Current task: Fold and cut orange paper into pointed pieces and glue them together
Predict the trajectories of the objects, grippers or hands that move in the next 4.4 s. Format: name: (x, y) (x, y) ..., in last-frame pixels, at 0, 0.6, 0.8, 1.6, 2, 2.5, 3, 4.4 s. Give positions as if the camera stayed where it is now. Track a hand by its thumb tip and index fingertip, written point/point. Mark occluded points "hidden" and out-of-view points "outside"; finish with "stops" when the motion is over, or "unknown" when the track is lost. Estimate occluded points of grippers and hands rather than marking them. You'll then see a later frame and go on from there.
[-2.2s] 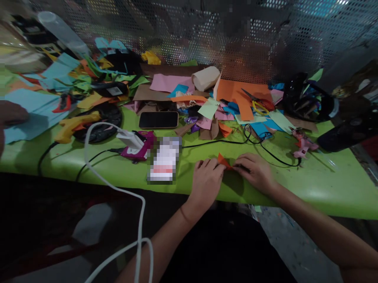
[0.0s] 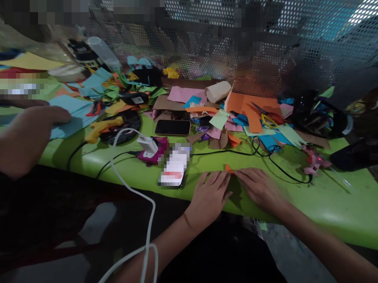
pointed orange paper piece: (229, 169) (230, 165) (230, 164) (230, 163) (231, 167) (231, 162) (229, 158) hidden
thin yellow pencil: (234, 171) hidden hidden hidden hidden hidden (240, 161) (258, 143)
left hand: (229, 190)/(231, 174) (229, 177)/(229, 163) (228, 178)/(229, 165) (231, 182)/(229, 165) (232, 184)/(230, 166) (232, 183)/(230, 165) (220, 163)/(221, 146) (228, 144)/(230, 145)
right hand: (244, 182)/(233, 173) (240, 178)/(233, 166) (238, 176)/(233, 164) (237, 179)/(232, 165) (237, 182)/(231, 167) (238, 179)/(232, 166) (242, 165)/(238, 152) (268, 153)/(266, 153)

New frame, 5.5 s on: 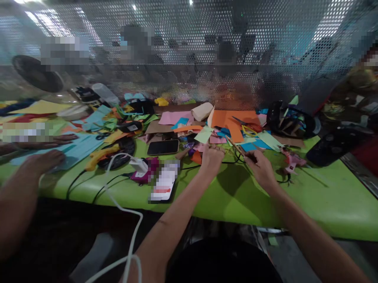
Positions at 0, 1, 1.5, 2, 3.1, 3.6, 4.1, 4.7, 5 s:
pointed orange paper piece: (219, 152) (219, 152) (222, 175) (222, 173) (222, 171) (222, 174) (221, 175) (222, 177) (221, 181)
thin yellow pencil: (237, 149) (220, 174) (227, 182) (228, 181) (228, 178) (228, 181) (228, 182) (227, 184) (223, 187)
right hand: (245, 157)/(245, 158) (228, 180)/(230, 181) (230, 181)/(229, 183) (232, 188)/(227, 183) (236, 183)/(229, 184) (232, 182)/(233, 184) (233, 182)/(231, 182) (230, 185)/(229, 186) (229, 185)/(229, 187)

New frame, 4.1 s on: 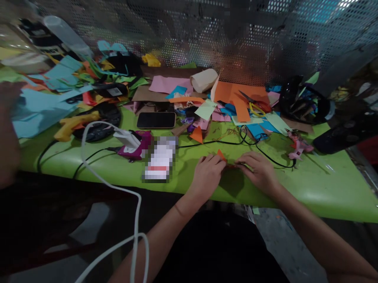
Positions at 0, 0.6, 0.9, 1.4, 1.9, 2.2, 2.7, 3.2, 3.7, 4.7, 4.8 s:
thin yellow pencil: (231, 164) (229, 166) (224, 169) (217, 165) (218, 160) (218, 159) (217, 159) hidden hidden hidden hidden
left hand: (222, 166)/(223, 169) (220, 169)/(225, 168) (221, 181)/(227, 172) (230, 184)/(231, 167) (228, 177)/(230, 159) (232, 177)/(228, 155) (222, 177)/(224, 161) (224, 165)/(224, 152) (224, 165)/(223, 151) (222, 165)/(223, 151) (221, 166)/(222, 152)
right hand: (237, 164)/(234, 164) (232, 167)/(231, 168) (231, 167)/(231, 169) (233, 167)/(229, 166) (238, 166)/(231, 160) (236, 169)/(227, 163) (234, 165)/(224, 158) (230, 167)/(222, 153) (228, 167)/(224, 152) stops

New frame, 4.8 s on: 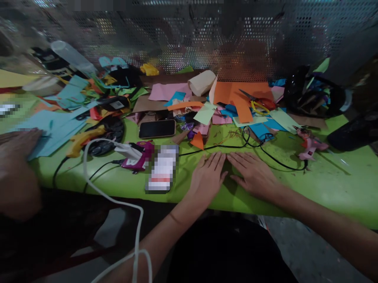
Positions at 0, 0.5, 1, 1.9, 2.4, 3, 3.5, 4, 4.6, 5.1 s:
pointed orange paper piece: (197, 141) (197, 141) (197, 141) (197, 141) (196, 139) (211, 157) (228, 160) (226, 152) (228, 158) (228, 158)
pointed orange paper piece: (227, 156) (227, 160) (223, 152) (222, 152) (214, 151) (199, 151) (224, 165) (222, 154) (225, 153) (224, 152)
left hand: (225, 172)/(225, 156) (227, 176)/(226, 159) (213, 162)/(215, 146) (199, 162)/(200, 160) (197, 164)/(200, 162) (202, 153)/(205, 137) (229, 160)/(232, 153) (223, 147)/(221, 145) (223, 147)/(222, 144) (220, 146)/(219, 146)
right hand: (231, 175)/(228, 158) (233, 177)/(227, 160) (238, 158)/(235, 156) (231, 159)/(230, 158) (197, 147)/(202, 147) (216, 154)/(215, 157) (230, 155)/(227, 145) (227, 148)/(225, 145) (230, 149)/(225, 148) (227, 149)/(230, 150)

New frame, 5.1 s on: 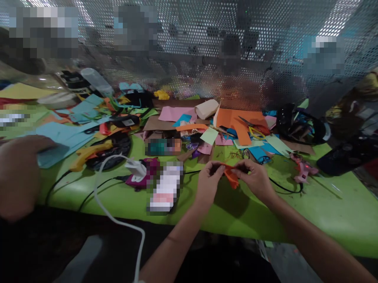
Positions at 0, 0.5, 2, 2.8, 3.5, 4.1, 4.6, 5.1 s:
pointed orange paper piece: (233, 178) (234, 178) (236, 176) (237, 190) stops
pointed orange paper piece: (229, 172) (228, 172) (229, 171) (218, 166) (220, 168) (220, 168) (219, 171) (220, 172)
pink hot glue gun: (304, 169) (304, 169) (304, 169) (302, 168) (311, 160) (284, 152) (249, 164) (245, 167)
left hand: (225, 166)/(223, 166) (224, 166)/(224, 165) (227, 167)/(225, 168) (215, 164)/(212, 163) (215, 163)/(215, 163) (215, 165)/(216, 169) (215, 168)/(212, 173) (215, 168)/(212, 176)
right hand: (232, 170)/(233, 171) (231, 170)/(233, 168) (237, 166)/(235, 166) (304, 164)/(315, 167) (309, 164)/(311, 163) (280, 161)/(270, 157) (244, 176)/(239, 166) (236, 177)/(231, 165)

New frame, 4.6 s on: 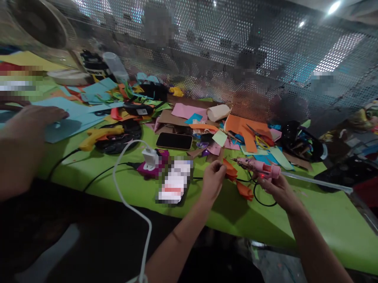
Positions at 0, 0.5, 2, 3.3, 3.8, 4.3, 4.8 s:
right hand: (257, 178)/(250, 169) (249, 178)/(243, 166) (248, 179)/(242, 169) (250, 180)/(244, 174) stops

